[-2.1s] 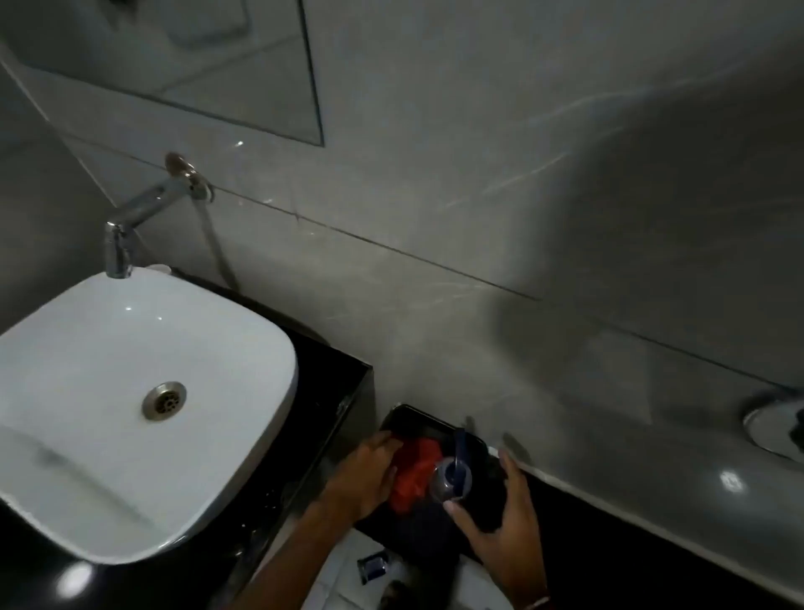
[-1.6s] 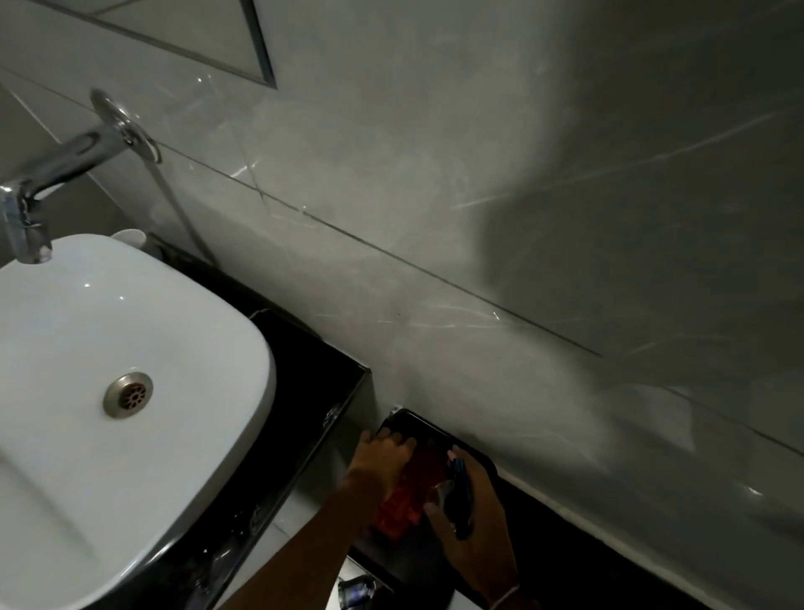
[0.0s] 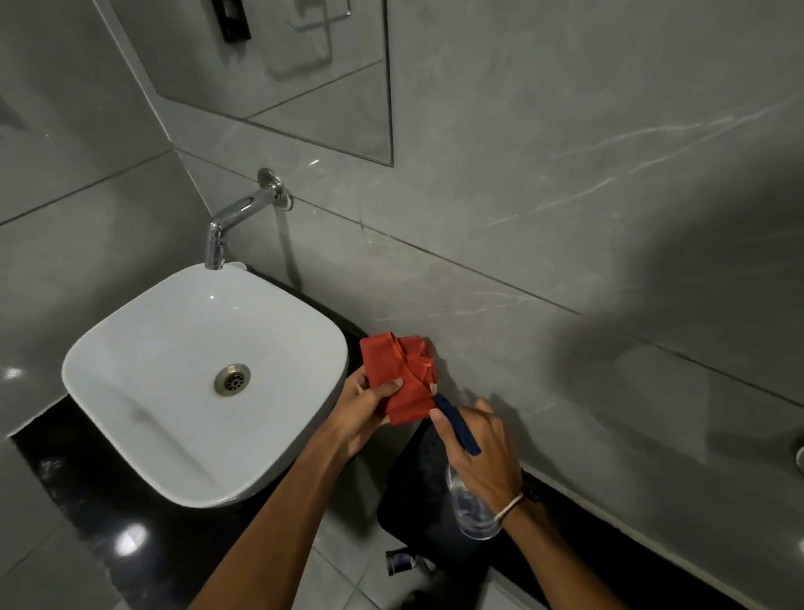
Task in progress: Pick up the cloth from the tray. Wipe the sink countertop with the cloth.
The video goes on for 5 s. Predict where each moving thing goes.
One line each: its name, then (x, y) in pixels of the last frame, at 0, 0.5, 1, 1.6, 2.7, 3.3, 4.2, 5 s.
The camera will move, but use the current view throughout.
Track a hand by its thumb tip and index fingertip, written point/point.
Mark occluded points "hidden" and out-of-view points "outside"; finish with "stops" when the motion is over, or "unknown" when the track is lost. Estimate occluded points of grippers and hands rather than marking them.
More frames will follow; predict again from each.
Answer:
red cloth: (400, 376) (402, 414) (404, 426) (417, 416) (375, 391) (236, 557) (208, 606) (102, 516)
clear spray bottle with blue nozzle: (467, 484) (482, 471) (491, 463) stops
left hand: (405, 384)/(400, 361) (404, 419)/(400, 402) (413, 438)/(389, 402) (298, 414)/(288, 385) (176, 454)/(165, 411) (148, 451)/(135, 412) (224, 600)/(204, 573) (121, 513)/(93, 499)
right hand: (435, 409)/(450, 439) (468, 442)/(490, 438) (470, 434)/(476, 417) (411, 418)/(417, 408) (371, 410)/(370, 385) (226, 605)/(219, 555) (158, 491)/(167, 455) (136, 496)/(150, 448)

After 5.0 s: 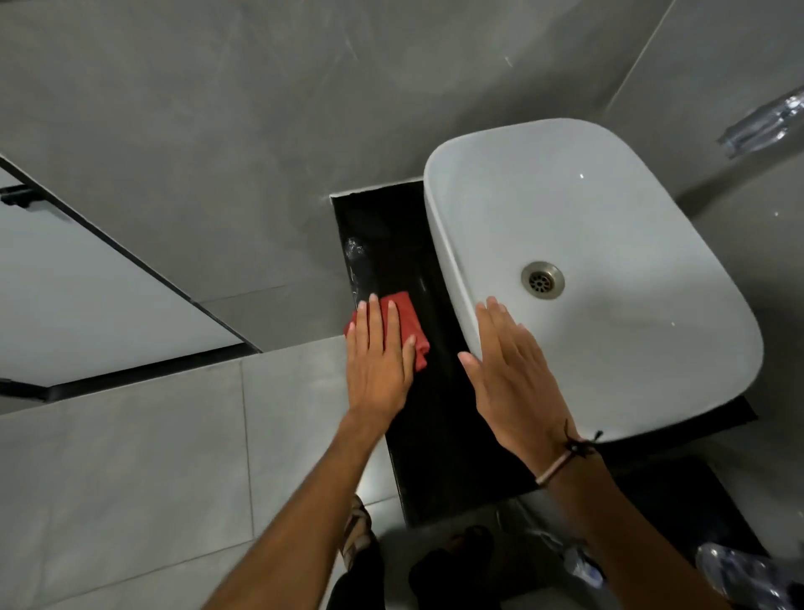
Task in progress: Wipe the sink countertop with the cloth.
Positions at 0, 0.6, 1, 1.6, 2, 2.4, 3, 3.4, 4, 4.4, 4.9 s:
red cloth: (392, 331) (404, 295) (399, 325) (363, 215) (380, 310) (426, 493) (382, 223) (355, 235) (437, 503) (474, 502) (437, 432)
left hand: (407, 340)/(387, 307) (420, 308)/(426, 282) (415, 335)/(413, 301) (367, 214)/(354, 198) (388, 317)/(361, 292) (437, 516)/(408, 470) (379, 227)/(387, 204) (353, 244)/(351, 224) (453, 552)/(450, 510) (475, 542)/(483, 519) (430, 447)/(425, 385)
right hand: (466, 355)/(485, 311) (464, 348)/(480, 308) (463, 344)/(480, 312) (462, 346)/(480, 314) (458, 346)/(479, 313) (456, 359)/(480, 309) (482, 391)/(504, 335) (481, 395)/(506, 338) (477, 403)/(498, 339) (478, 402)/(501, 336) (480, 397)/(508, 331)

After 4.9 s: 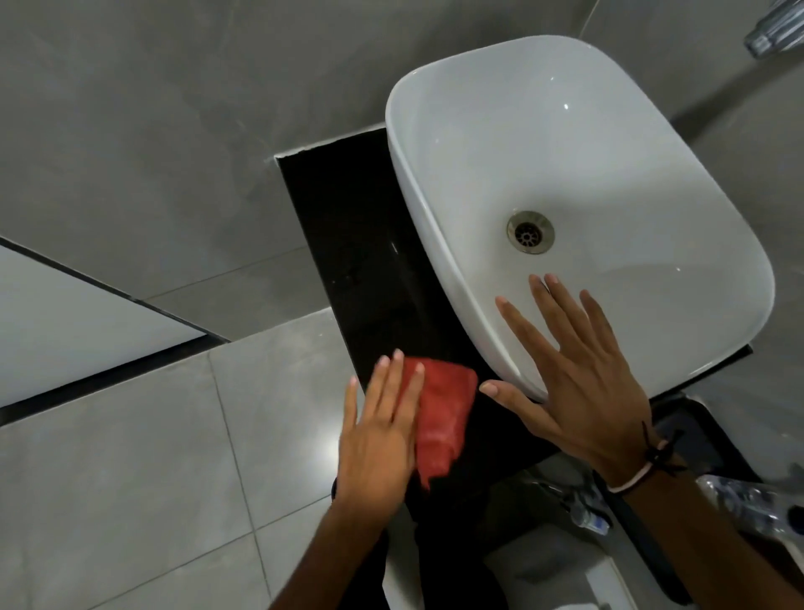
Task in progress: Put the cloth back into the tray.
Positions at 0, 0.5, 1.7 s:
red cloth: (433, 415) (435, 376) (677, 487)
left hand: (427, 431)/(414, 366) (433, 377)/(414, 343) (642, 460)/(647, 450)
right hand: (484, 379)/(505, 297) (540, 445)/(554, 432) (691, 518)/(696, 502)

